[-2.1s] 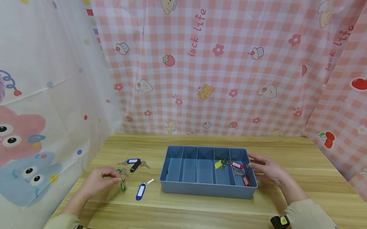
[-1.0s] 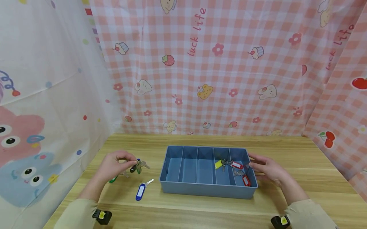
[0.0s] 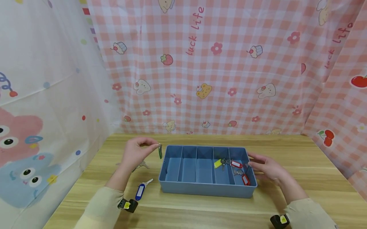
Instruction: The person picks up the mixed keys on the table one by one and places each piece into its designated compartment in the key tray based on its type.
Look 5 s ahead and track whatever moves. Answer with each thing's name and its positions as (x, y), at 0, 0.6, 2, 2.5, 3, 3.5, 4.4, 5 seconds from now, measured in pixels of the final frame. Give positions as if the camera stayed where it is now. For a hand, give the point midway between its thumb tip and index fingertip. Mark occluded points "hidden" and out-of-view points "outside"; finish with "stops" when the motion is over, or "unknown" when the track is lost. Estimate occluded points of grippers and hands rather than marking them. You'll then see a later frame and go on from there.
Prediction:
key with green tag: (161, 151) (180, 153) (201, 150) (201, 151) (202, 154) (203, 163) stops
left hand: (159, 144) (178, 146) (200, 142) (201, 143) (201, 143) (201, 144) (200, 149) (195, 151)

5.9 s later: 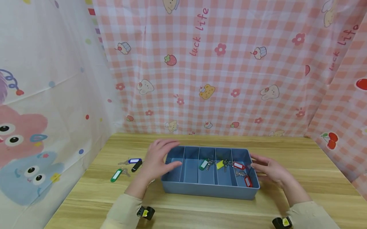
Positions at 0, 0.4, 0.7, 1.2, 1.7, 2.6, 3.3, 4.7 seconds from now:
left hand: (180, 152) (170, 151) (161, 152) (149, 153) (138, 154) (126, 157) (125, 163) (125, 168)

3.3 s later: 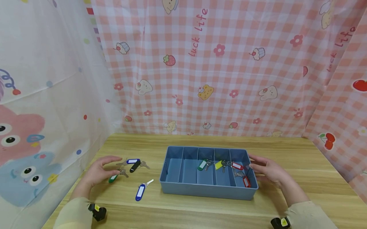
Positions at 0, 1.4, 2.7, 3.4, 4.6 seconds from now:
key with green tag: (116, 176) (117, 174) (124, 174) (130, 170) (139, 161)
left hand: (123, 163) (124, 168) (129, 165) (132, 161) (140, 153)

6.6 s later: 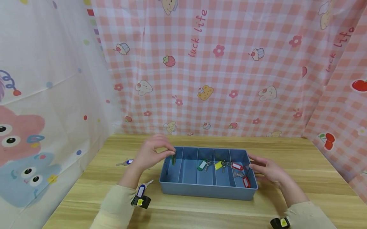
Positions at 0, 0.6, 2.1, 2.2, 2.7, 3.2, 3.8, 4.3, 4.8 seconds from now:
key with green tag: (174, 158) (184, 163) (205, 165) (205, 165) (205, 173) stops
left hand: (174, 150) (186, 154) (206, 156) (206, 156) (207, 155) (205, 155) (200, 155) (189, 158) (174, 159)

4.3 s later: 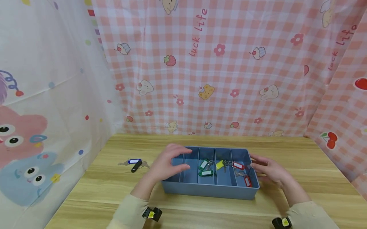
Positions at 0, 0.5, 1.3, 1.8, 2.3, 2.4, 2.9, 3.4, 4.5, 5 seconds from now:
left hand: (190, 158) (175, 158) (153, 163) (147, 168) (146, 174) (146, 175) (145, 180) (145, 182) (144, 182) (145, 178)

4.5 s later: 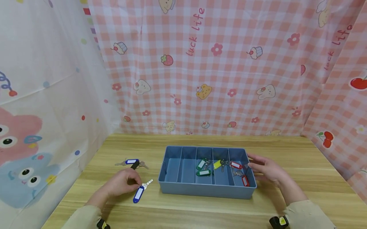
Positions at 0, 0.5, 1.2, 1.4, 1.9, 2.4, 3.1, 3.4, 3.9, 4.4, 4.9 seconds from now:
key with blue tag: (140, 192) (142, 189) (143, 184) (143, 181) (141, 176) (141, 172) (146, 165) (150, 161) (157, 156) (166, 153) (176, 154)
left hand: (141, 183) (142, 179) (142, 174) (142, 172) (140, 168) (140, 164) (144, 157) (148, 152) (155, 147) (163, 145) (174, 145)

